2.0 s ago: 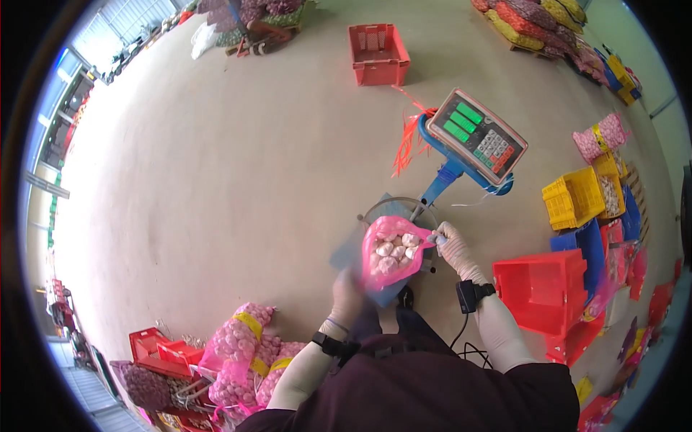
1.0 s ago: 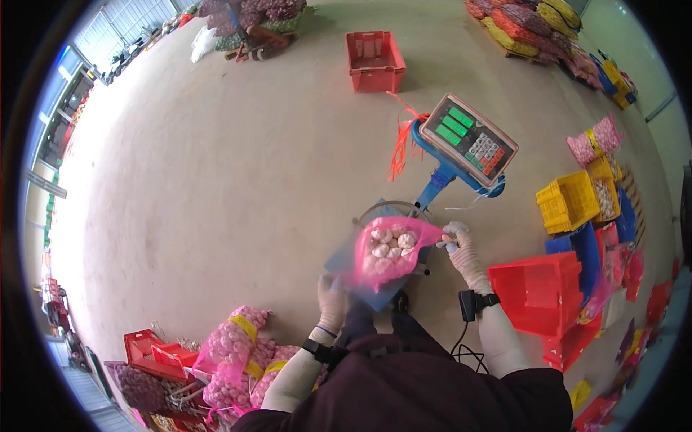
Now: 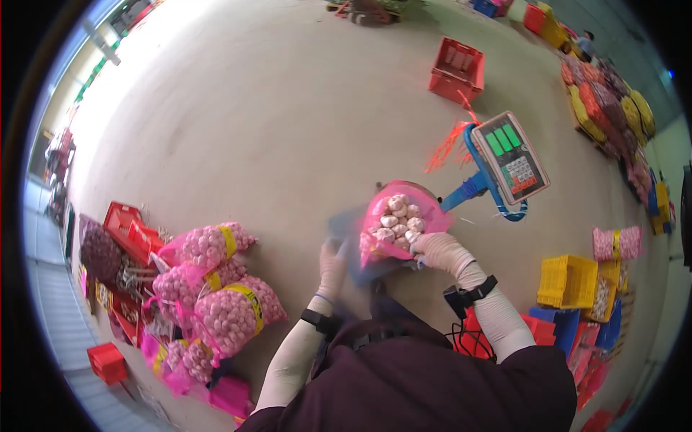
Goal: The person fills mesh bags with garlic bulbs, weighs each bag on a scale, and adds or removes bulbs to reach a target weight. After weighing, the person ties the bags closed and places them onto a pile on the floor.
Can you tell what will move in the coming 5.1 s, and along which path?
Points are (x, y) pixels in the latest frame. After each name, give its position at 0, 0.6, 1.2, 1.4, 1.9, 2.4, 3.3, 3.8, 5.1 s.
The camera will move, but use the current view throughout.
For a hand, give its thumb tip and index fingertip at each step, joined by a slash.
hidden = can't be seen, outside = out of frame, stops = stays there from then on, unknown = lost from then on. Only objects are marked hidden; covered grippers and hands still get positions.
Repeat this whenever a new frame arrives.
large pink mesh bag of garlic with yellow label: (398, 224) (335, 301) (440, 238) stops
small pink mesh bag with rolled rim: hidden hidden (196, 329) (196, 329) (191, 324) (199, 320) (194, 364) (243, 383) (379, 293)
large red plastic crate: (508, 335) (508, 335) (508, 335) (508, 335) (508, 335) (508, 335) (508, 335) (508, 335) (527, 344)
left hand: (348, 242)/(343, 244) (276, 400)/(279, 404) outside outside (214, 416)/(218, 416) (230, 425)/(235, 426) (183, 378)/(181, 373) (221, 397)/(223, 392) (386, 316)/(384, 317)
right hand: (421, 258)/(419, 254) (313, 281)/(317, 273) (208, 362)/(207, 358) (196, 364)/(196, 360) (190, 341)/(187, 333) (188, 331)/(190, 330) (171, 404)/(170, 398) (392, 403)/(390, 402) (534, 333)/(542, 326)

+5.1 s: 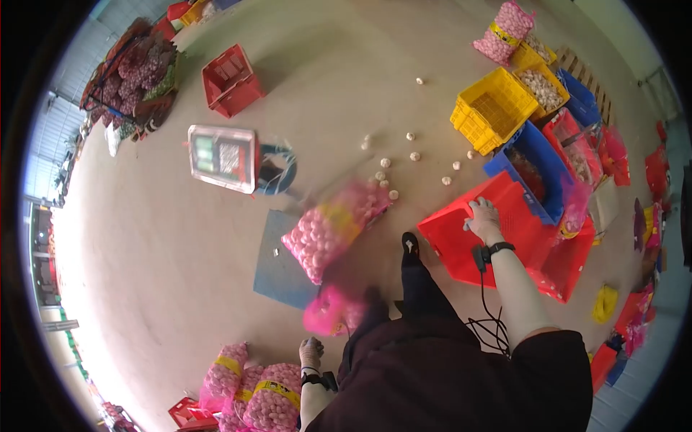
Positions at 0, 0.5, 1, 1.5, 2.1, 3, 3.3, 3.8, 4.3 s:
metal ring bag stand: (324, 200) (324, 200) (324, 200) (324, 200) (324, 200) (324, 200) (324, 200) (347, 211) (348, 215)
large red plastic crate: (481, 232) (485, 243) (499, 266) (498, 252) stops
left hand: (314, 339)/(315, 340) (341, 264)/(343, 269) (338, 243)/(338, 247) (364, 225)/(364, 227) (367, 201)/(369, 203) (350, 207)/(352, 206) (346, 209)/(348, 208) (348, 211)/(348, 212) (347, 238)/(349, 234)
right hand: (468, 224)/(472, 207) (472, 247)/(471, 237) (477, 282)/(476, 279) (441, 206)/(441, 209) (383, 198)/(385, 196) (368, 220)/(368, 218) (379, 207)/(377, 205) (383, 211)/(382, 209) (394, 226)/(392, 224)

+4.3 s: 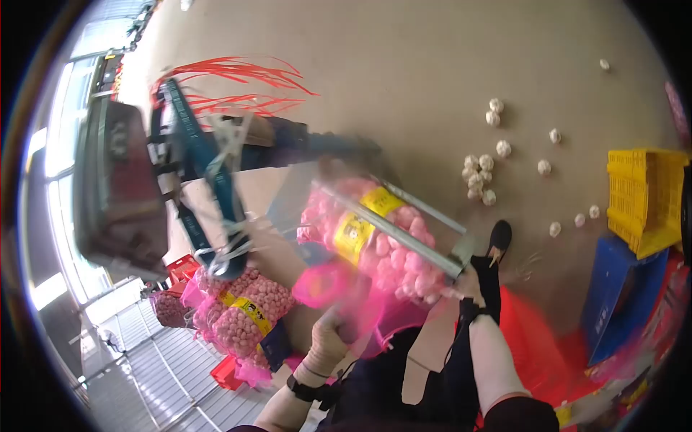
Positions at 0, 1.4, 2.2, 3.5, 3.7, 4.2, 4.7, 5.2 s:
large pink mesh bag of garlic with yellow label: (370, 243) (245, 282) (238, 270) (182, 266) (175, 262) (163, 277) (177, 274) (186, 272)
metal ring bag stand: (398, 225) (230, 259) (232, 231) (104, 277) stops
left hand: (348, 318)/(354, 314) (162, 281)/(163, 283) (171, 271)/(171, 277) (164, 261)/(164, 268) (173, 262)/(173, 265) (161, 280)/(161, 289) (165, 278)/(165, 285) (170, 273)/(171, 277)
right hand: (451, 272)/(452, 263) (285, 265)/(293, 269) (277, 205)/(287, 206) (186, 289)/(183, 286) (171, 284)/(169, 281) (178, 274)/(174, 268) (206, 267)/(199, 252) (200, 273)/(202, 252)

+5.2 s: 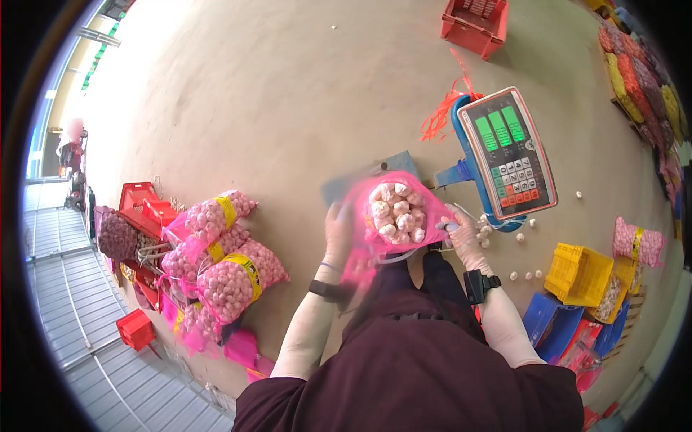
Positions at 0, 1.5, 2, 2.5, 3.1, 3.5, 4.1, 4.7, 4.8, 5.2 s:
large pink mesh bag of garlic with yellow label: (396, 214) (375, 217) (384, 208) (383, 211) (391, 204) (392, 203) (394, 204) (370, 211) stops
metal ring bag stand: (398, 218) (398, 218) (398, 218) hidden hidden hidden hidden (399, 200) stops
left hand: (348, 205)/(349, 210) (331, 225)/(333, 235) (332, 217)/(337, 223) (339, 219)/(344, 224) (347, 215)/(352, 219) (349, 216)/(352, 223) (352, 223)/(352, 228) (345, 235)/(346, 242) (348, 232)/(349, 239) (358, 229)/(359, 236)
right hand: (444, 221)/(444, 207) (439, 197)/(434, 187) (428, 213)/(420, 204) (433, 204)/(426, 192) (425, 211)/(423, 195) (436, 212)/(435, 193) (455, 204)/(441, 209) (413, 203)/(420, 199) (412, 204)/(418, 198) (416, 199)/(424, 193)

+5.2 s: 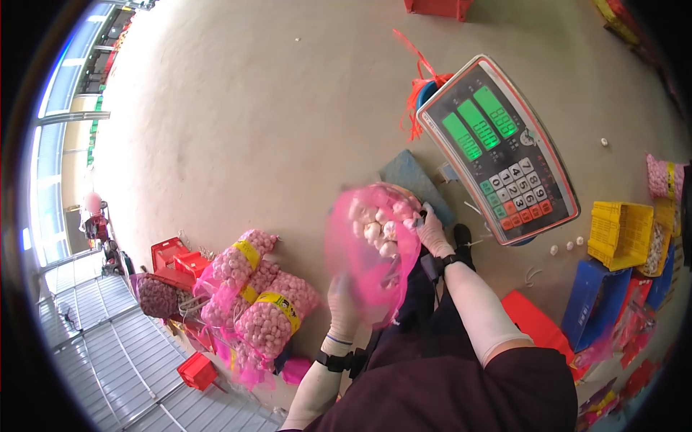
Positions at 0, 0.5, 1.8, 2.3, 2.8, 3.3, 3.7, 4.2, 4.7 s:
metal ring bag stand: (404, 211) (406, 207) (411, 244) stops
left hand: (348, 276)/(351, 282) (364, 292)/(360, 280) (275, 318)/(275, 310) unknown
right hand: (416, 215)/(424, 204) (420, 201)/(428, 189) (555, 284)/(550, 283) (604, 327)/(601, 326) unknown

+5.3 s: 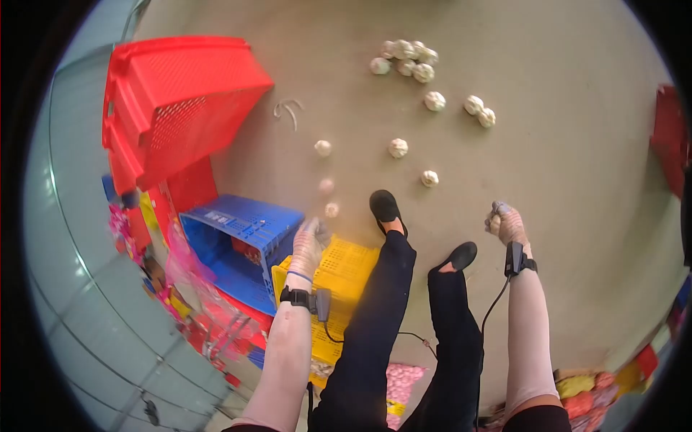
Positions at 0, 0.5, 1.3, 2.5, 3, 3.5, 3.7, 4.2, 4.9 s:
garlic bulb: (494, 221) (419, 181) hidden hidden hidden hidden hidden hidden hidden
garlic bulb: (332, 210) (332, 210) (323, 189) hidden hidden hidden hidden hidden hidden
handful of garlic bulbs: hidden hidden hidden (397, 163) (383, 157) (387, 161) (378, 167) (220, 280) hidden
left hand: (317, 217)/(320, 221) (317, 206)/(313, 208) (333, 184)/(322, 178) (376, 160)/(397, 155) (365, 145)/(379, 145) (371, 149)/(380, 152) (365, 158)/(375, 158) (194, 265)/(219, 263) unknown
right hand: (494, 201)/(494, 208) (409, 183)/(412, 181) (329, 154)/(326, 145) (401, 160)/(406, 142) (384, 138)/(387, 142) (396, 148)/(396, 150) (387, 161)/(385, 158) (220, 267)/(234, 258) unknown

